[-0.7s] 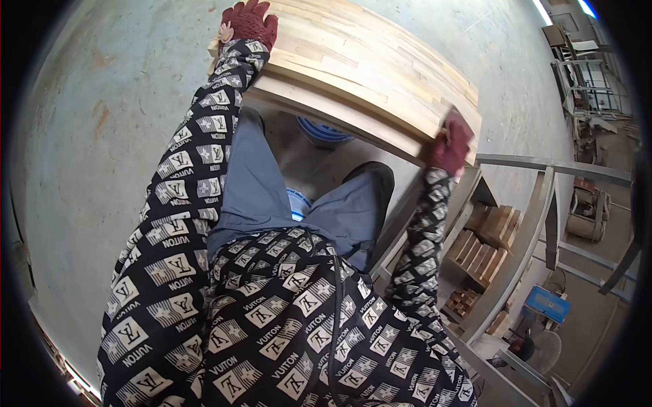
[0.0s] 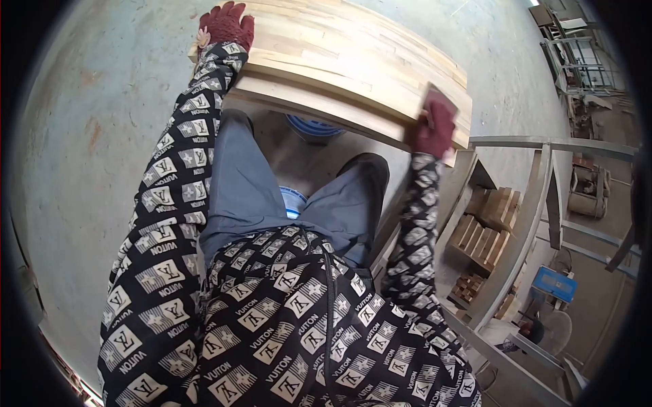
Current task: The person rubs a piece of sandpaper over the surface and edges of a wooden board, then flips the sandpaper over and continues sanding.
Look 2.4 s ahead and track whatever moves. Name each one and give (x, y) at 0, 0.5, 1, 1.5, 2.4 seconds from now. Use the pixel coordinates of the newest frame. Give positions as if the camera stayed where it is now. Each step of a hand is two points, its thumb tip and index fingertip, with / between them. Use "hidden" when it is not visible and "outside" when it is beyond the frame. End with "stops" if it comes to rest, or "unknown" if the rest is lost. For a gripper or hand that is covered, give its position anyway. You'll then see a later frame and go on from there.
reddish-brown sandpaper sheet: (439, 104) (347, 70) (432, 87) (421, 80) (464, 89)
right hand: (421, 114)/(430, 102) (330, 89)/(340, 67) (409, 88)/(419, 80) (405, 88)/(412, 77) (448, 84)/(452, 72)

